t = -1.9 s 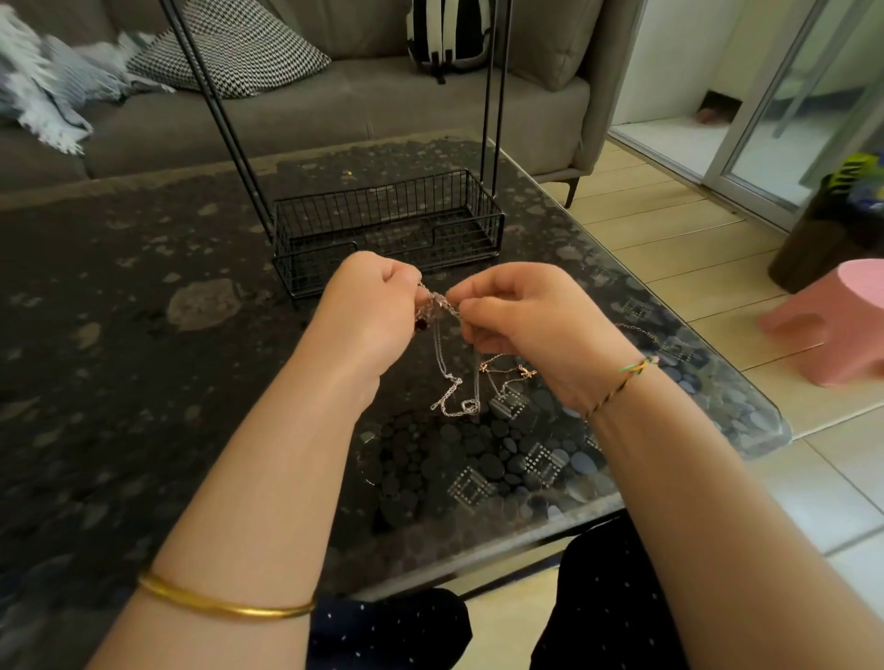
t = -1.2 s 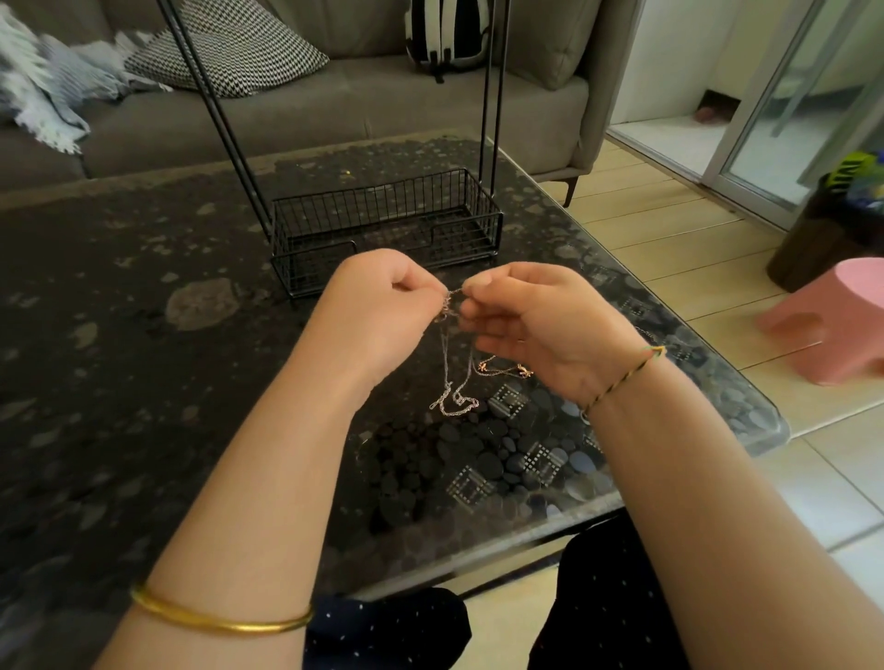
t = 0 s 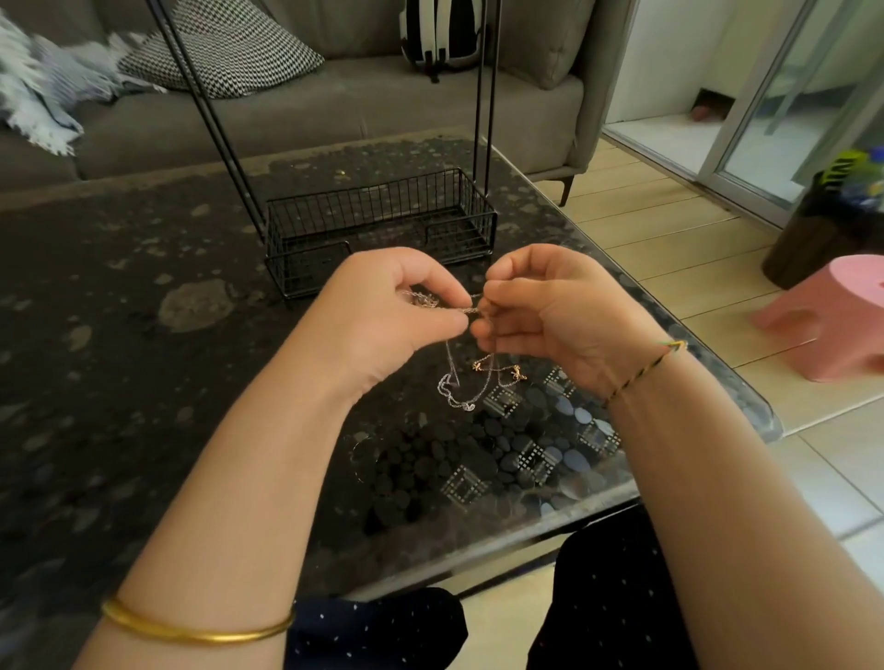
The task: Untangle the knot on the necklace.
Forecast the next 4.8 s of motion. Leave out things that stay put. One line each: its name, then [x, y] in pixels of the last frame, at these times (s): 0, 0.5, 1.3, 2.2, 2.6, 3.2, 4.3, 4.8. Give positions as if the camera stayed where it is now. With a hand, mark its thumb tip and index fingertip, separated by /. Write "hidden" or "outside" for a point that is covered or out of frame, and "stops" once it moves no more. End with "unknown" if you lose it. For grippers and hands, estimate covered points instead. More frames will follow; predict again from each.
thin rose-gold necklace: [497, 369] [495, 367] [503, 346] [460, 268] [441, 291] [499, 362] [463, 280] [477, 278]
tangled bunch of silver necklaces: [459, 352] [444, 345] [448, 298] [436, 318] [438, 355] [441, 362] [441, 353] [443, 347]
left hand: [471, 316]/[475, 305] [433, 295]/[455, 296] [371, 270]/[350, 299] [364, 378]/[353, 295] [411, 349]/[369, 315] [467, 333]/[483, 330] [418, 303]/[429, 311] [448, 330]/[447, 340]
right hand: [479, 286]/[488, 275] [477, 287]/[490, 274] [525, 254]/[538, 285] [510, 235]/[498, 279] [476, 246]/[467, 304] [479, 228]/[470, 289] [510, 222]/[499, 256] [539, 207]/[524, 241]

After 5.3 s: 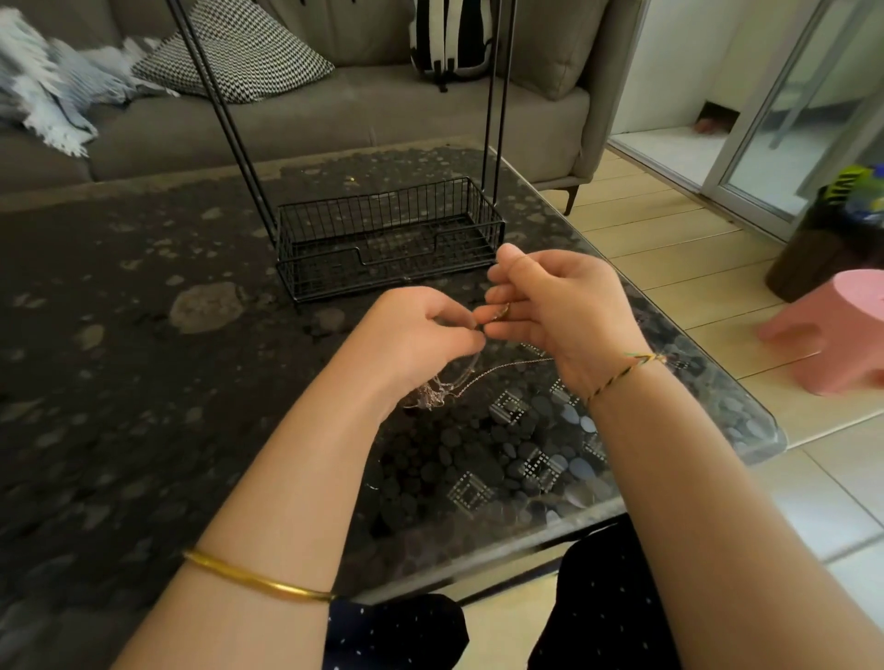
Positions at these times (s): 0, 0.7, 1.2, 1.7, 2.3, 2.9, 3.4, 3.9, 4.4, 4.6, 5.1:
thin rose-gold necklace: [508, 365] [509, 364] [507, 366] [453, 304] [466, 303] [446, 355] [510, 372] [519, 373] [535, 363] [533, 367] [529, 374]
tangled bunch of silver necklaces: [437, 387] [437, 383] [434, 381] [427, 366] [415, 374] [404, 408] [401, 401] [413, 401] [440, 383] [448, 371] [447, 370]
left hand: [492, 329]/[493, 315] [469, 316]/[474, 320] [447, 312]/[453, 319] [387, 318]/[385, 329] [373, 329]/[374, 327] [360, 335]/[346, 320] [426, 316]/[430, 332] [457, 343]/[458, 339] [464, 337]/[473, 325] [465, 314]/[481, 318] [460, 316]/[473, 309]
right hand: [498, 245]/[484, 276] [493, 253]/[491, 277] [518, 238]/[494, 276] [505, 254]/[521, 313] [555, 259]/[555, 271] [505, 284]/[541, 340] [529, 333]/[528, 318] [461, 291]/[473, 319] [557, 248]/[566, 261] [533, 265]/[541, 273] [473, 307]/[474, 325]

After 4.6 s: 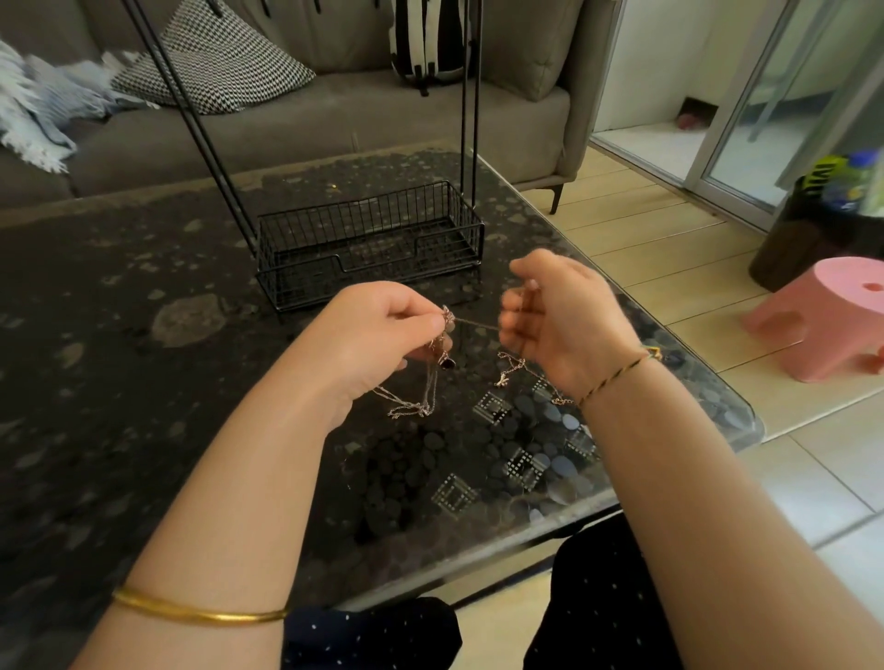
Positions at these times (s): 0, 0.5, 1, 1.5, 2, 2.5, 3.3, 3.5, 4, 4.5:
thin rose-gold necklace: [511, 367] [507, 375] [507, 373] [506, 373] [505, 372] [511, 368] [516, 369] [518, 373] [574, 389] [587, 390]
tangled bunch of silver necklaces: [425, 376] [424, 374] [423, 371] [418, 369] [418, 365] [404, 364] [398, 406] [406, 410] stops
left hand: [442, 318]/[458, 321] [437, 320]/[449, 312] [438, 315]/[436, 305] [426, 307]/[427, 304] [415, 295]/[416, 276] [373, 278]/[399, 257] [390, 335]/[411, 330] [410, 375]/[417, 373] [536, 378]/[550, 363] [550, 378]/[546, 387]
right hand: [508, 266]/[515, 275] [449, 311]/[451, 328] [432, 314]/[441, 320] [439, 315]/[440, 321] [438, 317]/[442, 322] [465, 300]/[467, 312] [478, 273]/[478, 286] [487, 297]/[487, 308] [576, 272]/[572, 283] [590, 275]/[588, 287]

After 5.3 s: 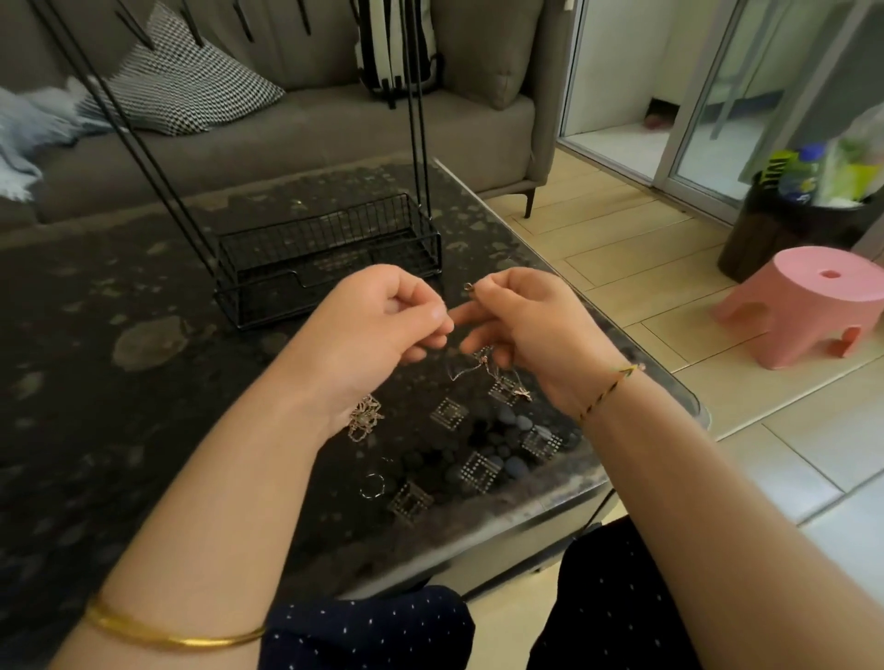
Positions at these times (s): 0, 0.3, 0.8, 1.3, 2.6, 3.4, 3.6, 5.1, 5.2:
thin rose-gold necklace: [483, 365] [465, 373] [482, 366] [484, 366] [459, 369] [454, 371] [453, 374] [455, 382] [457, 382]
left hand: [437, 311]/[448, 311] [403, 317]/[427, 286] [424, 358]/[448, 357] [398, 328]/[420, 320] [416, 315]/[427, 323] [406, 309]/[413, 312] [410, 311]/[414, 312] [410, 312]/[417, 313] [417, 315]/[421, 316]
right hand: [476, 279]/[468, 295] [452, 286]/[443, 305] [479, 272]/[469, 294] [477, 291]/[475, 331] [424, 306]/[423, 314] [415, 306]/[418, 318] [417, 306]/[417, 327] [415, 308]/[419, 334] [419, 311]/[426, 337]

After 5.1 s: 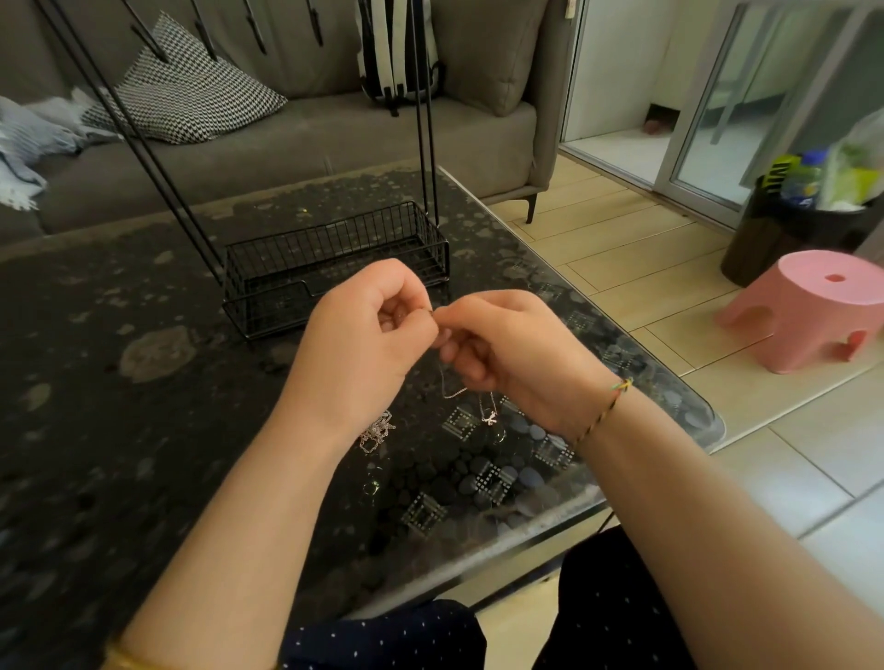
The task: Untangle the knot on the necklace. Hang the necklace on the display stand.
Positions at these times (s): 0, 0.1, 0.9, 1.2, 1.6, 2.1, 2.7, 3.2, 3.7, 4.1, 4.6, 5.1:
thin rose-gold necklace: [474, 394] [476, 394] [478, 382] [474, 385] [470, 385] [466, 384] [464, 385] [463, 388] [461, 391] [460, 388] [410, 320] [325, 252]
left hand: [427, 323]/[434, 324] [434, 326]/[438, 327] [431, 324]/[446, 319] [420, 324]/[447, 314] [412, 316]/[438, 309] [402, 322]/[431, 318] [409, 318]/[426, 310] [406, 316]/[424, 317] [407, 316]/[426, 318] [398, 307]/[425, 301] [338, 154]/[353, 181] [285, 119]/[292, 134]
right hand: [432, 318]/[437, 346] [436, 322]/[445, 349] [464, 323]/[457, 343] [451, 333]/[452, 349] [450, 333]/[450, 348] [445, 320]/[441, 331] [435, 321]/[430, 328] [434, 323]/[425, 327] [433, 320]/[430, 328] [435, 307]/[425, 307] [426, 183]/[419, 192] [332, 99]/[322, 102]

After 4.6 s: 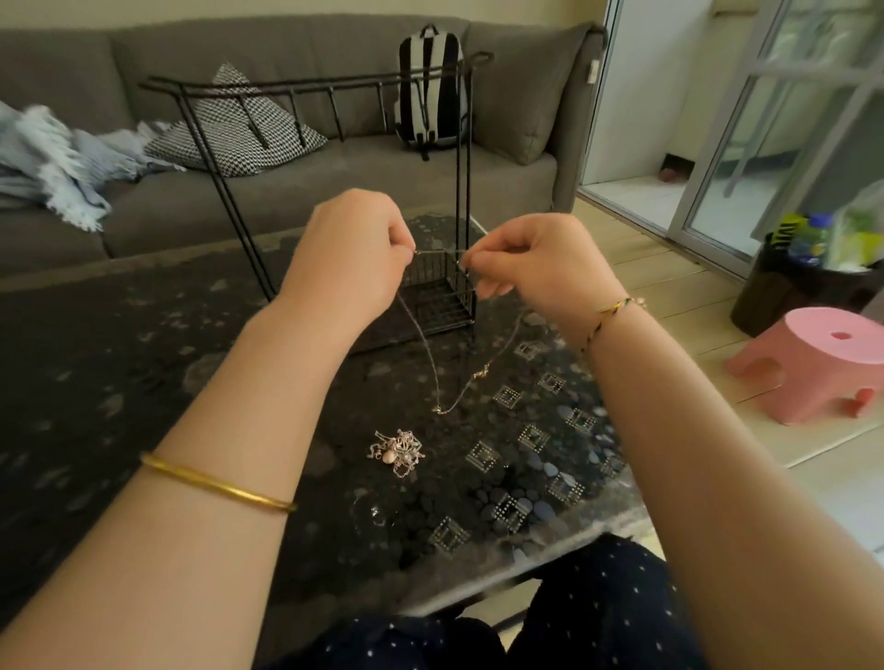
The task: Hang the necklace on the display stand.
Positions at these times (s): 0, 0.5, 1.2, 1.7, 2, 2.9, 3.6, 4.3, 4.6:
thin rose-gold necklace: [456, 370] [388, 309] [290, 239] [291, 235] [296, 245] [319, 301] stops
tangled bunch of silver necklaces: [398, 452] [398, 452] [398, 452] [398, 452] [398, 452] [398, 452] [405, 451] [415, 432] [440, 424]
left hand: [402, 231]/[414, 254] [359, 197]/[363, 209] [242, 106]/[250, 118] [249, 143]/[258, 141] [263, 169]/[275, 167] [388, 396]/[388, 386] [418, 420]/[421, 428] [390, 342]/[396, 345] [406, 348]/[415, 350]
right hand: [469, 254]/[464, 262] [400, 187]/[392, 190] [325, 135]/[293, 119] [335, 194]/[321, 174] [342, 205]/[322, 166] [452, 410]/[428, 399] [439, 416]/[419, 402] [440, 378]/[437, 390] [473, 353]/[473, 340]

